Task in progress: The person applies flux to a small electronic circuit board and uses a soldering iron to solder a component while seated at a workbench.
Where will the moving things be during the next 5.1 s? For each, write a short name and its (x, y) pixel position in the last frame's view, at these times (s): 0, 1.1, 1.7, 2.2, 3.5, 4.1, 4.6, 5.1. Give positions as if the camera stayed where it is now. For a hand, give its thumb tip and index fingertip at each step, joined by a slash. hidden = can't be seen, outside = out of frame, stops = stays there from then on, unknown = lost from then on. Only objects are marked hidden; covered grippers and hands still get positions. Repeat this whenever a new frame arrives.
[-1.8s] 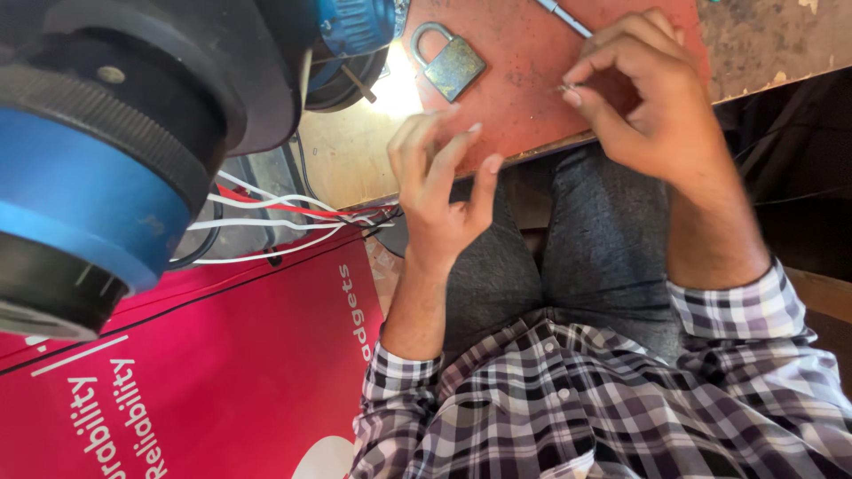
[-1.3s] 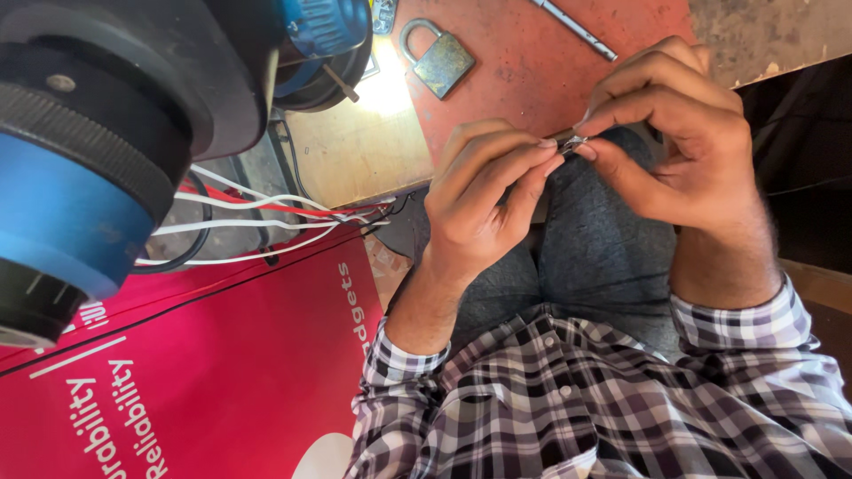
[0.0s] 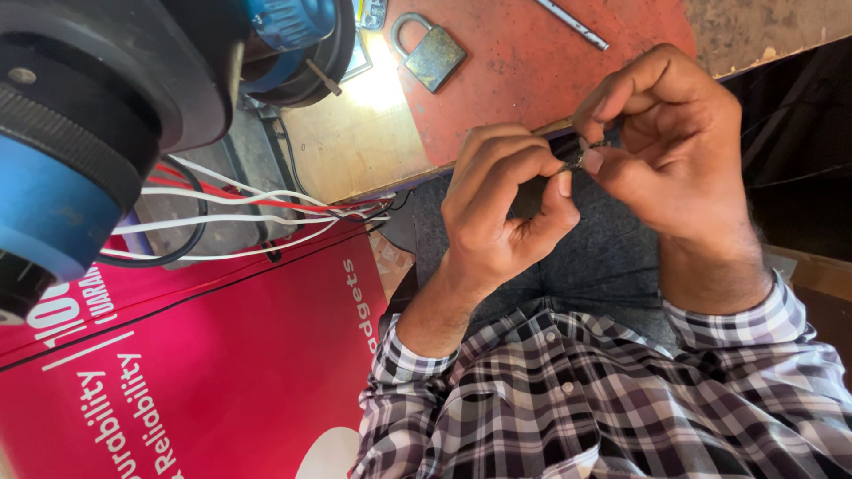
small circuit board: (576, 160) (564, 76) (573, 63) stops
left hand: (568, 171)/(549, 162) (465, 139)/(455, 115) (459, 142)/(452, 114) (466, 145)/(453, 110) (472, 148)/(463, 114) (477, 149)/(466, 115) (478, 148)/(467, 116) (426, 214)/(417, 227)
right hand: (595, 151)/(610, 113) (608, 101)/(589, 80) (636, 74)/(615, 56) (537, 117)/(526, 59) (623, 47)/outside (626, 54)/outside (627, 57)/outside (613, 24)/outside

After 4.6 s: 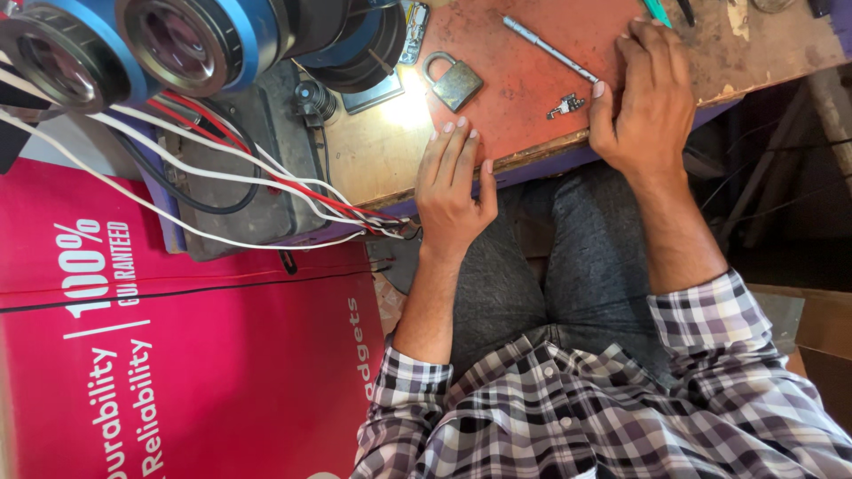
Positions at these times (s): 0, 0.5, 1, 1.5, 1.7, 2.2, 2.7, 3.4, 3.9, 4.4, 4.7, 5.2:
small circuit board: (566, 105) (566, 105) (566, 105) (566, 105) (566, 105) (566, 105) (566, 105) (553, 55) outside outside outside outside
left hand: (484, 160)/(475, 133) (435, 222)/(426, 234) (397, 265)/(385, 275) (407, 320)/(387, 316) (408, 317)/(385, 311) (416, 317)/(386, 303) (504, 50)/(502, 30) (539, 2)/outside outside outside outside (516, 12)/outside
right hand: (605, 92)/(625, 47) (592, 66)/(616, 17) (717, 293)/(760, 253) (742, 285)/(786, 241) (738, 271)/(790, 225) (766, 258)/(819, 221) outside outside unknown

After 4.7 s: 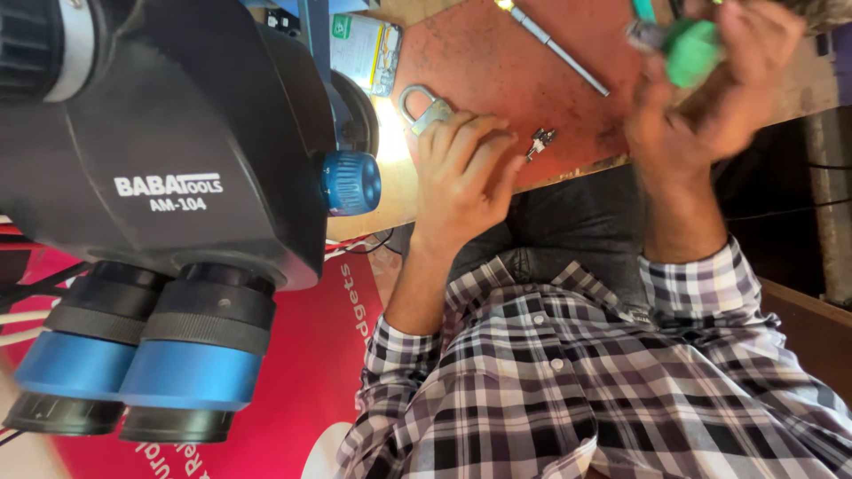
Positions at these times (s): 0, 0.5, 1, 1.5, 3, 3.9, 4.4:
small circuit board: (539, 142) (536, 146) (531, 145) (528, 147) stops
flux syringe with green plunger: (676, 45) (681, 108) (631, 141) (619, 139) (600, 154) (603, 149) (609, 149)
left hand: (517, 158)/(509, 139) (509, 159)/(508, 140) (487, 178)/(499, 150) (488, 178)/(496, 155) (490, 180)/(499, 159) (495, 184)/(504, 164) (497, 186)/(507, 165)
right hand: (657, 56)/(726, 6) (776, 132)/(667, 84) (704, 114)/(603, 157) (688, 110)/(589, 151) (658, 128)/(570, 170) (661, 125)/(574, 164) (668, 123)/(579, 162)

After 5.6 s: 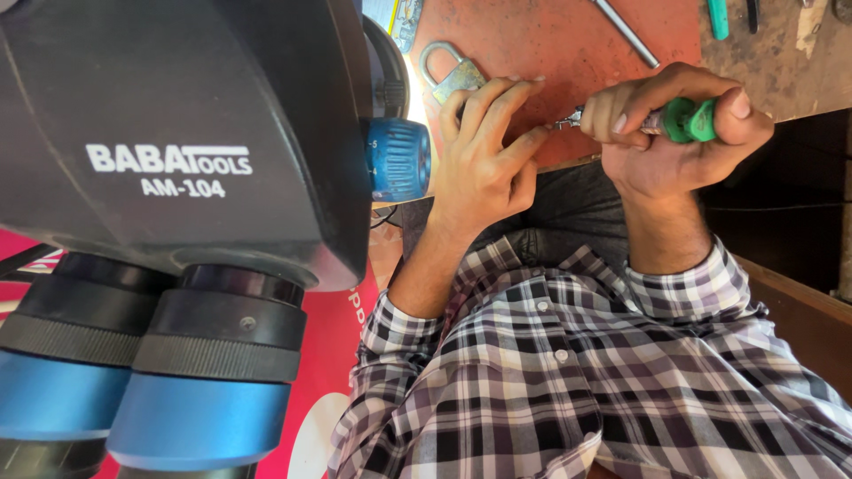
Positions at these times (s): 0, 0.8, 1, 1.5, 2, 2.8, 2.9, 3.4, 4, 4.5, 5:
flux syringe with green plunger: (662, 120) (648, 122) (647, 125) (654, 130) (745, 43) outside stops
left hand: (527, 156)/(542, 130) (528, 151)/(542, 131) (526, 153)/(543, 131) (528, 154)/(542, 131) (526, 151)/(547, 120) (514, 156)/(531, 133) (485, 152)/(498, 132) (384, 114)/(383, 113) (386, 126)/(382, 134) (389, 128)/(384, 119) (393, 128)/(386, 114)
right hand: (754, 96)/(633, 134) (737, 97)/(620, 138) (739, 100)/(620, 143) (740, 108)/(625, 145) (736, 53)/(771, 32) (709, 71)/(704, 50) (690, 74)/(684, 56) (683, 84)/(682, 61) (682, 87)/(691, 68) (691, 90)/(696, 74) (694, 96)/(694, 78)

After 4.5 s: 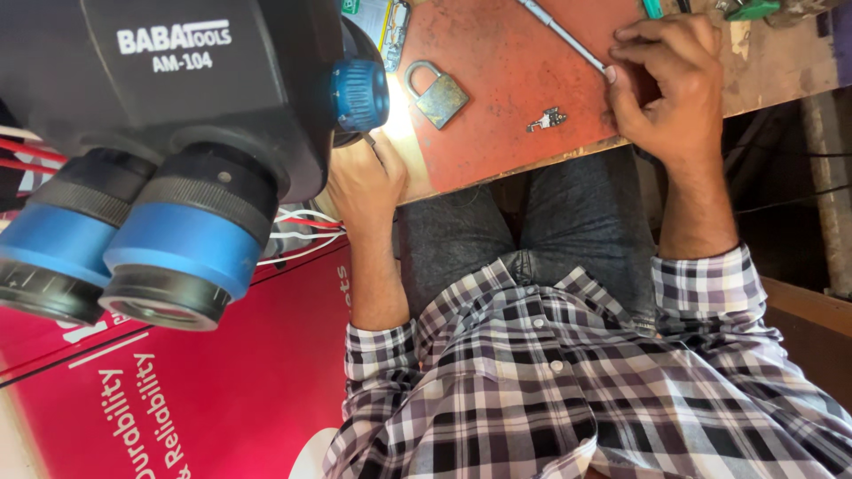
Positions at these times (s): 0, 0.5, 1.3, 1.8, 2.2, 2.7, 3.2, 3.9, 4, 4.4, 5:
teal spool of desoldering wick: hidden hidden hidden hidden hidden (387, 191) (517, 213) (561, 186) (560, 179) (589, 205) (554, 228)
left hand: (373, 131)/(369, 125) (377, 130)/(371, 120) (370, 134)/(356, 121) (300, 56)/(284, 43) (302, 85)/(279, 70) (370, 210)/(369, 208) (484, 209)/(496, 213) (500, 206)/(505, 217) (501, 209)/(505, 221) (597, 218)/(601, 211) (598, 206)/(599, 200)
right hand: (621, 76)/(621, 61) (626, 81)/(622, 66) (631, 87)/(624, 73) (631, 88)/(622, 73) (629, 84)/(623, 71) (648, 77)/(645, 62) (569, 219)/(562, 174) (632, 164)/(631, 162) (627, 171)/(626, 167) (607, 188)/(609, 178) (628, 175)/(620, 172)

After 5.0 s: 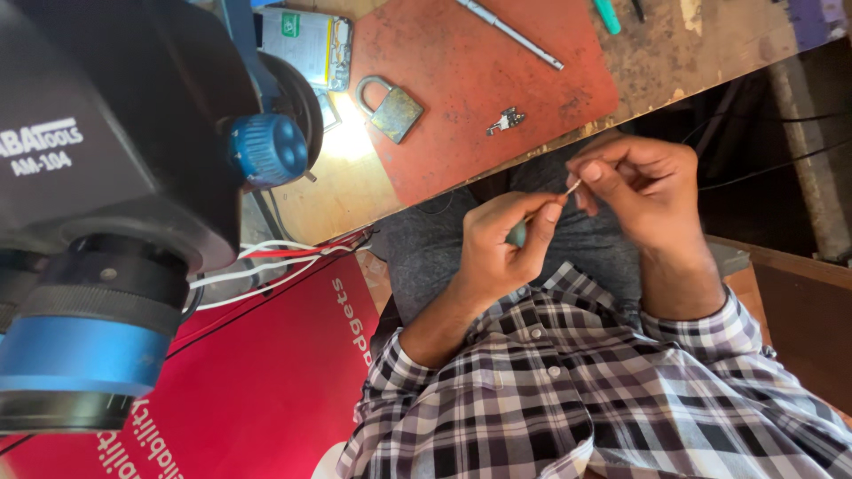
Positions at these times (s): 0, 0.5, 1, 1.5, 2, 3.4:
teal spool of desoldering wick: (518, 233) (514, 228) (465, 224) (448, 205) (452, 187) (463, 169)
left hand: (557, 206)/(559, 199) (552, 209)/(548, 208) (492, 197)/(491, 195) (465, 171)/(460, 169) (469, 151)/(463, 161) (480, 143)/(468, 157)
right hand: (586, 169)/(578, 167) (590, 173)/(595, 167) outside/(851, 11) (792, 39)/(802, 43) unknown

